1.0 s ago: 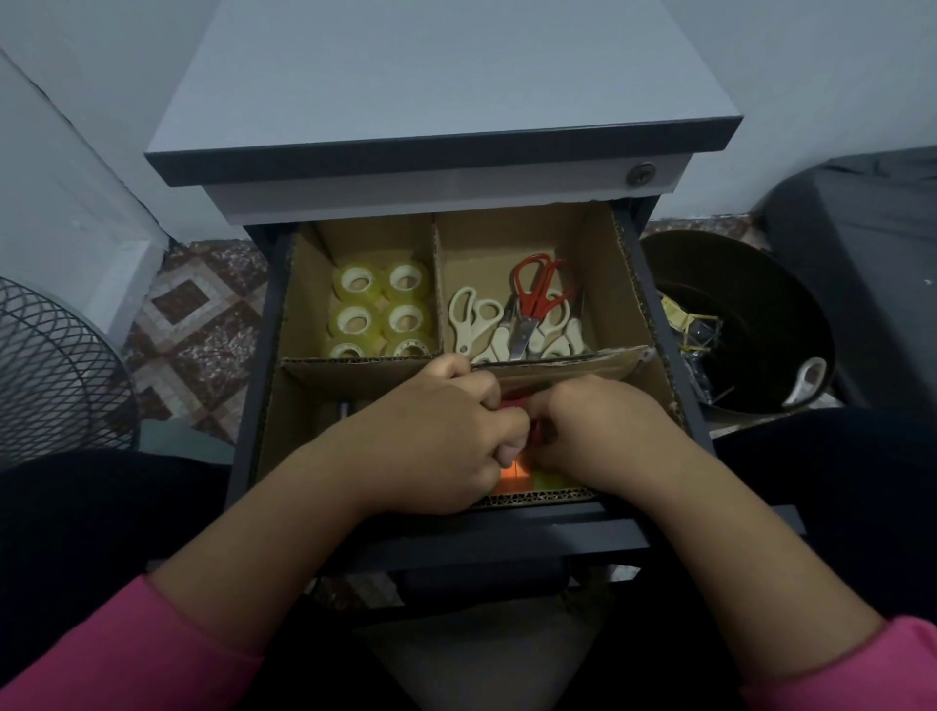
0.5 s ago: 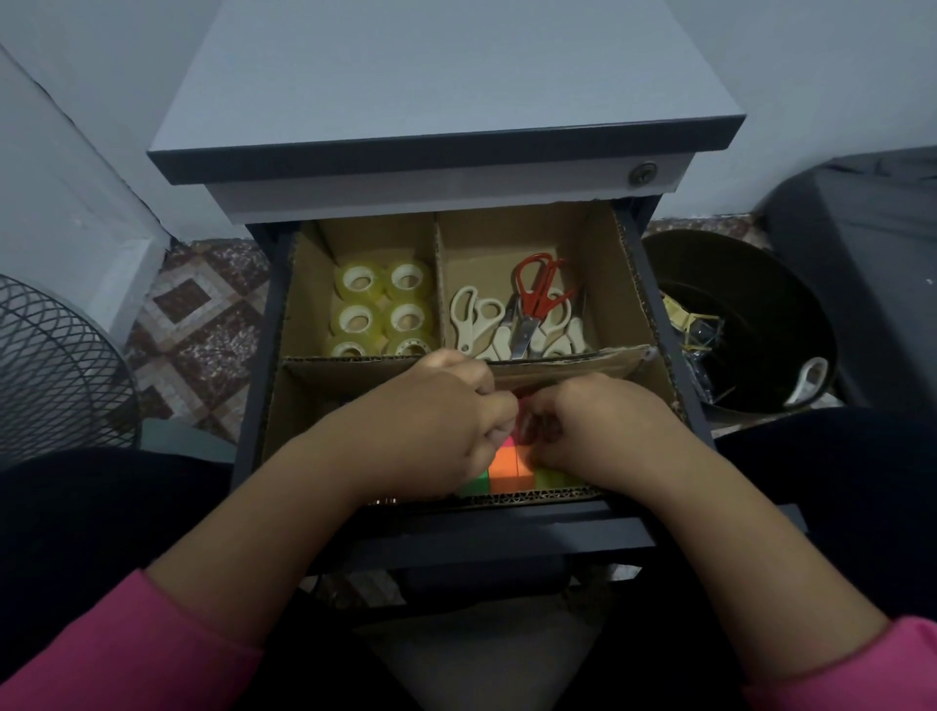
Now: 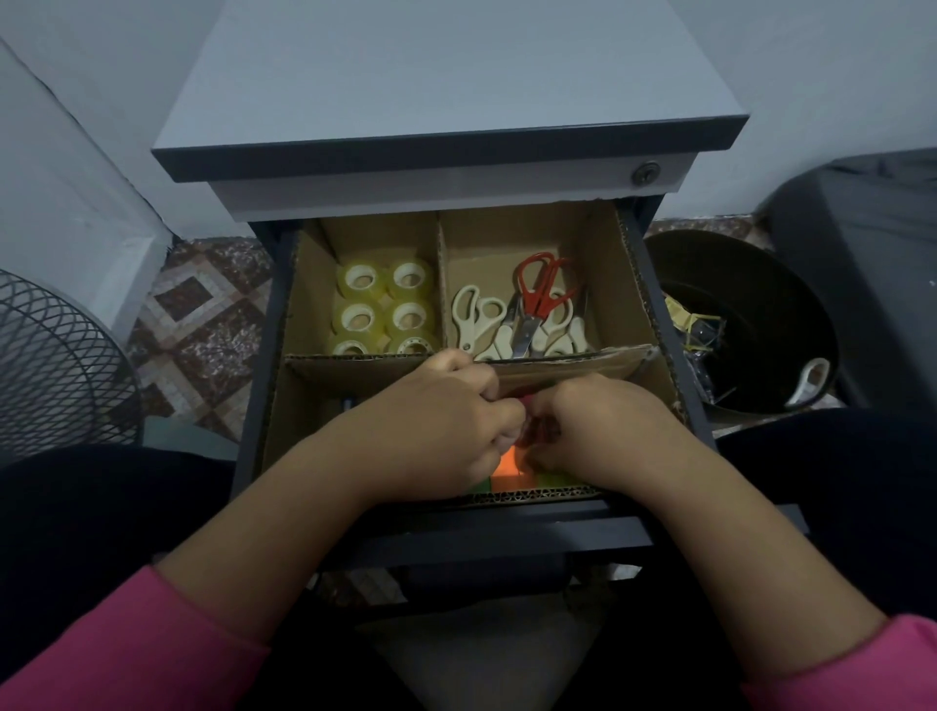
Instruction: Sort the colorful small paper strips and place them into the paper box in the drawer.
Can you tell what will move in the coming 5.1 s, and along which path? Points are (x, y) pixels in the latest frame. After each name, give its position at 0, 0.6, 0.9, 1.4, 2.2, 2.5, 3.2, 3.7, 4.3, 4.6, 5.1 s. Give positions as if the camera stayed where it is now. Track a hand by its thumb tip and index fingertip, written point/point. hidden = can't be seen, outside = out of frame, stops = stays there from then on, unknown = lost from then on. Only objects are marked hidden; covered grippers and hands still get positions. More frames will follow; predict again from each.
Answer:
left hand: (516, 429)/(506, 443) (515, 430)/(507, 442) (502, 434)/(510, 437) (502, 431)/(508, 441) (516, 445)/(530, 449) (515, 444)/(535, 443) (515, 439)/(535, 437) (452, 360)/(483, 368) (484, 406)/(511, 424) (503, 464)/(503, 459) (481, 622)/(486, 497)
right hand: (520, 446)/(509, 427) (517, 447)/(509, 425) (531, 451)/(518, 431) (528, 460)/(513, 428) (545, 466)/(522, 421) (573, 457)/(550, 420) (565, 460)/(553, 423) (575, 454)/(557, 434) (542, 413)/(539, 416) (515, 460)/(506, 456) (528, 597)/(481, 482)

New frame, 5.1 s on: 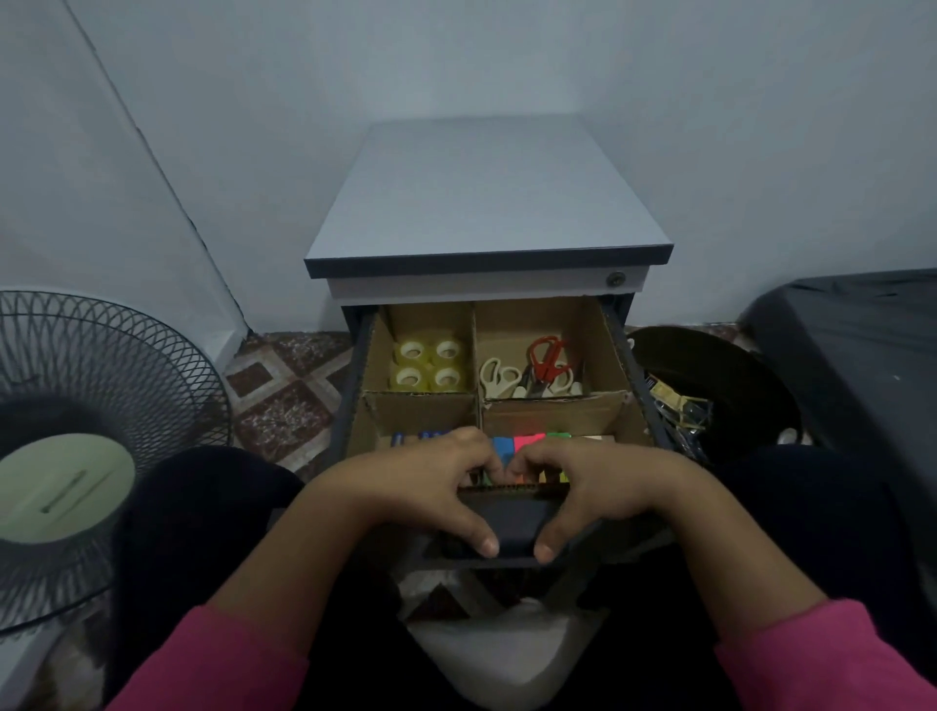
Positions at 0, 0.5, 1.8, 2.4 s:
gray drawer with cardboard dividers: (493, 410) (494, 404) (488, 342) (488, 339)
left hand: (502, 558)/(506, 486) (498, 544)/(506, 485) (472, 322)/(472, 322) (461, 326)/(472, 319)
right hand: (536, 552)/(502, 479) (528, 549)/(503, 479) (519, 329)/(512, 325) (523, 321)/(510, 321)

